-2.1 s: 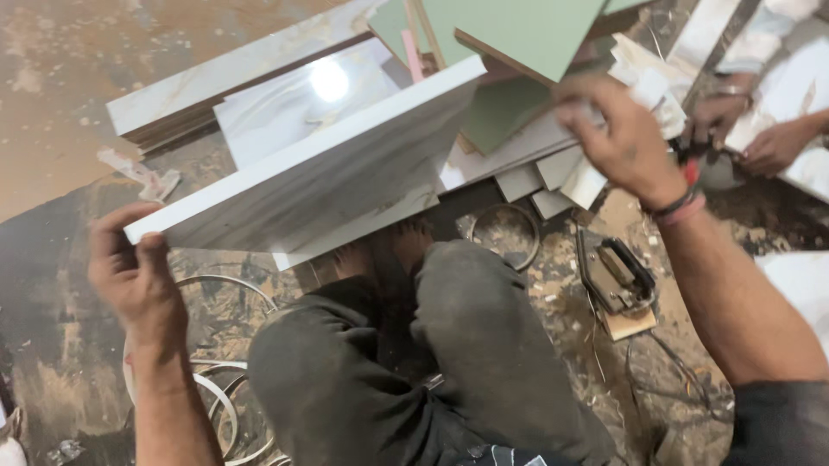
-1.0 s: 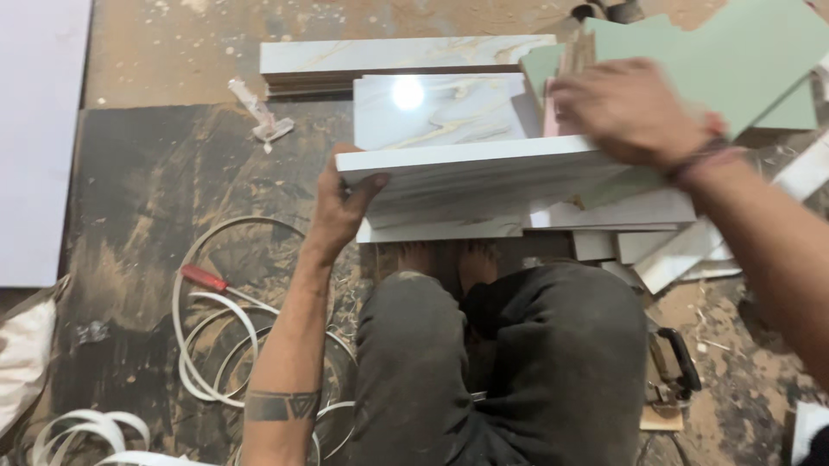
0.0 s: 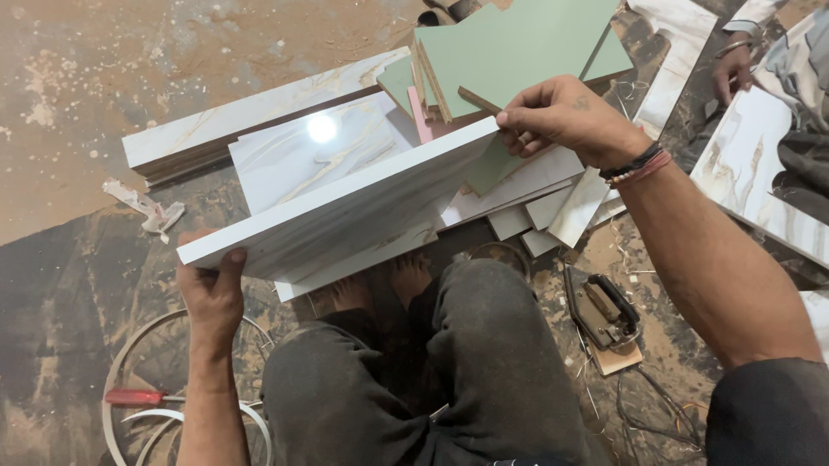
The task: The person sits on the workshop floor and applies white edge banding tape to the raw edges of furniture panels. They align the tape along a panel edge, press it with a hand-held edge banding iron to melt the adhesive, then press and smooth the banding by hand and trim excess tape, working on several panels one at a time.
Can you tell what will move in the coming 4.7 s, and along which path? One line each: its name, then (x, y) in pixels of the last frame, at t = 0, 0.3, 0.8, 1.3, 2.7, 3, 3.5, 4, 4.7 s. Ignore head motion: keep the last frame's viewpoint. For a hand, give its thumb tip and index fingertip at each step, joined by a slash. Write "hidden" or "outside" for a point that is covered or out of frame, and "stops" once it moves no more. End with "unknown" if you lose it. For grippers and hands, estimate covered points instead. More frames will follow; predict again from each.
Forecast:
white marble-pattern panel: (352, 207) (350, 208) (350, 210) (351, 204) (352, 207) (352, 205) (353, 205) (361, 211) (376, 215)
left hand: (238, 247)/(225, 239) (240, 245)/(228, 239) (244, 247)/(229, 241) (240, 246)/(226, 240) (242, 245)/(226, 238) (245, 246)/(230, 239) (243, 247)/(231, 242) (253, 243)/(237, 236) (268, 250)/(255, 236)
right hand: (504, 117)/(504, 129) (500, 117)/(506, 118) (504, 111)/(519, 128) (502, 114)/(501, 124) (503, 79)/(515, 91) (504, 98)/(499, 93) (506, 122)/(503, 119) (431, 102)/(422, 76) (208, 229)/(195, 178)

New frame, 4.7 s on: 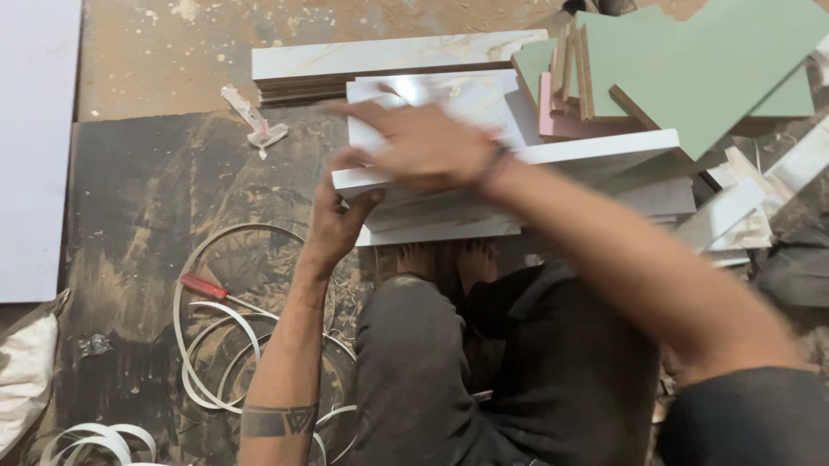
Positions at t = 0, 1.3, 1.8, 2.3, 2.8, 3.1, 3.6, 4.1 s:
white marble-pattern panel: (499, 192) (808, 311) outside outside hidden hidden hidden hidden
white marble-pattern panel: (460, 104) (460, 104) (460, 104) (460, 104) (460, 104) (460, 104) (441, 153) (453, 169)
white edge banding strip: (231, 228) (231, 228) (231, 228) (231, 228) (231, 228) (231, 228) (236, 237) (266, 122)
left hand: (378, 193)/(371, 176) (497, 225)/(507, 198) unknown
right hand: (352, 156)/(344, 103) outside outside outside (626, 293)/(633, 301) (490, 245)/(488, 208) (497, 222)/(475, 197) (537, 221)/(511, 200)

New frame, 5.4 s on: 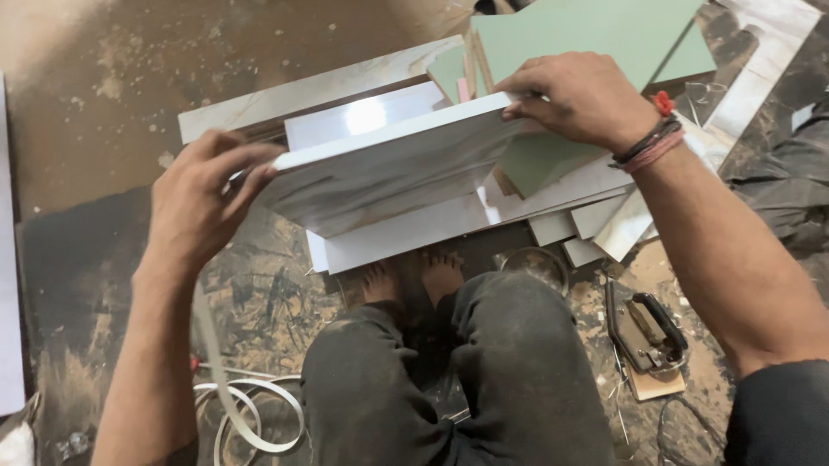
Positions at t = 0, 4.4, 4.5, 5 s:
white marble-pattern panel: (389, 171) (437, 174) (441, 166) (425, 185)
white edge banding strip: (291, 160) (440, 104) (445, 103) (299, 160)
metal iron with black handle: (645, 331) (643, 327) (639, 331) (608, 311)
left hand: (278, 173)/(276, 151) (454, 128)/(457, 121) (454, 128)/(457, 121) (475, 125)/(470, 115)
right hand: (507, 112)/(502, 94) (654, 320)/(669, 300) (649, 308)/(659, 291) (611, 270)/(615, 267)

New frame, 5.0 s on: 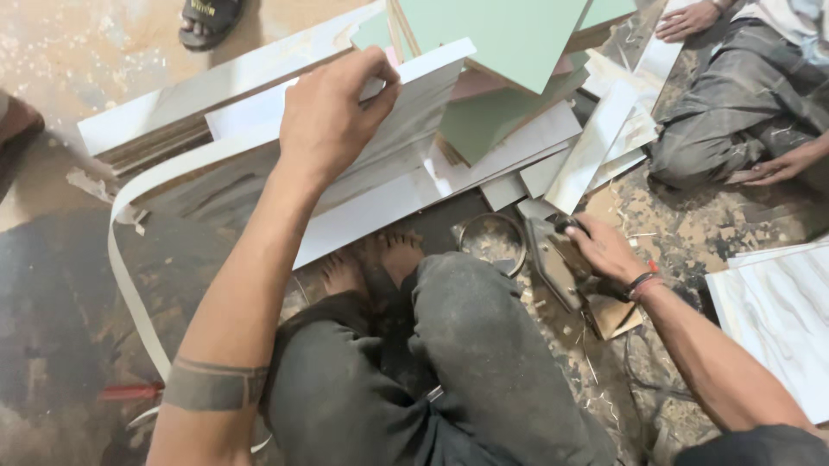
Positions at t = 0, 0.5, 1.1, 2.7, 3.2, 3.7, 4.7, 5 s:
white marble-pattern panel: (356, 162) (343, 162) (324, 159) (307, 176) (296, 189) (287, 200) (298, 187) (290, 172)
white edge banding strip: (214, 153) (203, 151) (169, 162) (122, 172) (119, 170) (113, 179) (380, 76) (182, 139)
metal iron with black handle: (563, 263) (536, 48) (432, 61) (220, 143) (211, 144) (203, 145) (271, 117) (292, 108)
left hand: (395, 89)/(388, 78) (393, 88)/(383, 77) (332, 110)/(319, 106) (109, 187)/(102, 179) (125, 168)/(125, 188) (112, 170)/(113, 185) (168, 201)/(130, 164) (176, 178)/(156, 149)
right hand: (561, 223)/(564, 220) outside outside (102, 53)/(126, 48) unknown

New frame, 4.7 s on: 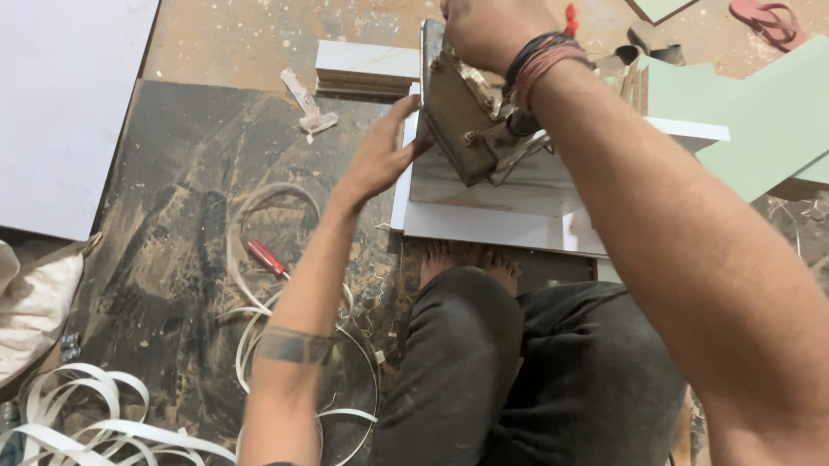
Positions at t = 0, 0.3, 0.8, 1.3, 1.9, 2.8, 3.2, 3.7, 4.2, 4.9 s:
white marble-pattern panel: (531, 175) (529, 161) (530, 158) (562, 157) (535, 158) (555, 158) (535, 158) (528, 155) (520, 152) (561, 154)
white edge banding strip: (674, 129) (475, 95) (538, 112) (591, 118) (550, 116) (614, 122) (543, 122) (537, 121) (530, 119) (574, 119)
metal iron with black handle: (544, 114) (571, 115) (727, 126) (469, 117) (776, 140) (508, 112) (798, 144) outside (678, 431) (740, 368)
left hand: (438, 132)/(425, 93) (454, 120)/(448, 93) (446, 126)/(441, 104) (431, 129)/(433, 112) (447, 129)/(443, 109) (440, 131)/(438, 112) (434, 138)/(425, 132) unknown

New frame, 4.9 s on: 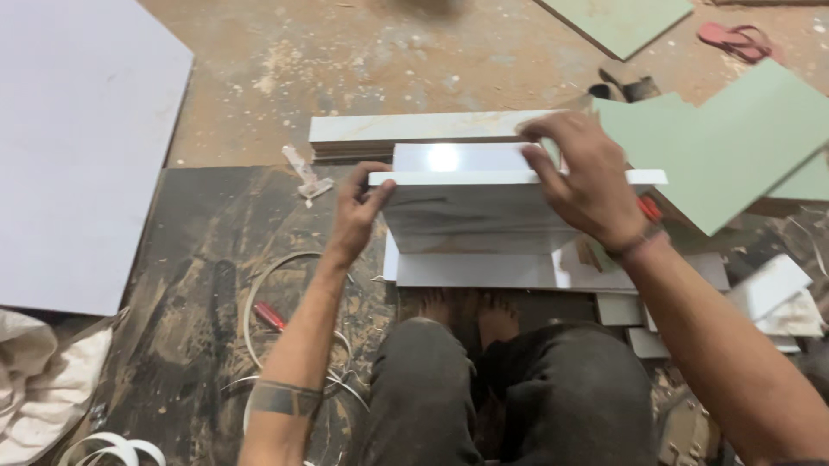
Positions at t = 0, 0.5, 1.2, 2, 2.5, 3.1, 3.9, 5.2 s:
white marble-pattern panel: (499, 210) (510, 206) (489, 204) (504, 205) (497, 210) (520, 207) (497, 215) (508, 218)
white edge banding strip: (505, 177) (521, 175) (506, 174) (512, 177) (499, 172) (479, 176) (518, 186) (542, 185)
left hand: (393, 181)/(391, 172) (407, 177)/(397, 157) (402, 186)/(397, 172) (403, 188)/(400, 165) (393, 159)/(381, 129) (576, 142)/(552, 110) (403, 143)/(400, 143) (406, 166)/(416, 171)
right hand: (525, 150)/(530, 137) (382, 149)/(402, 151) (668, 106)/(641, 108) (364, 205)/(350, 142) (595, 149)/(583, 132) (598, 151)/(586, 136) (490, 172)/(478, 161) (420, 165)/(422, 146)

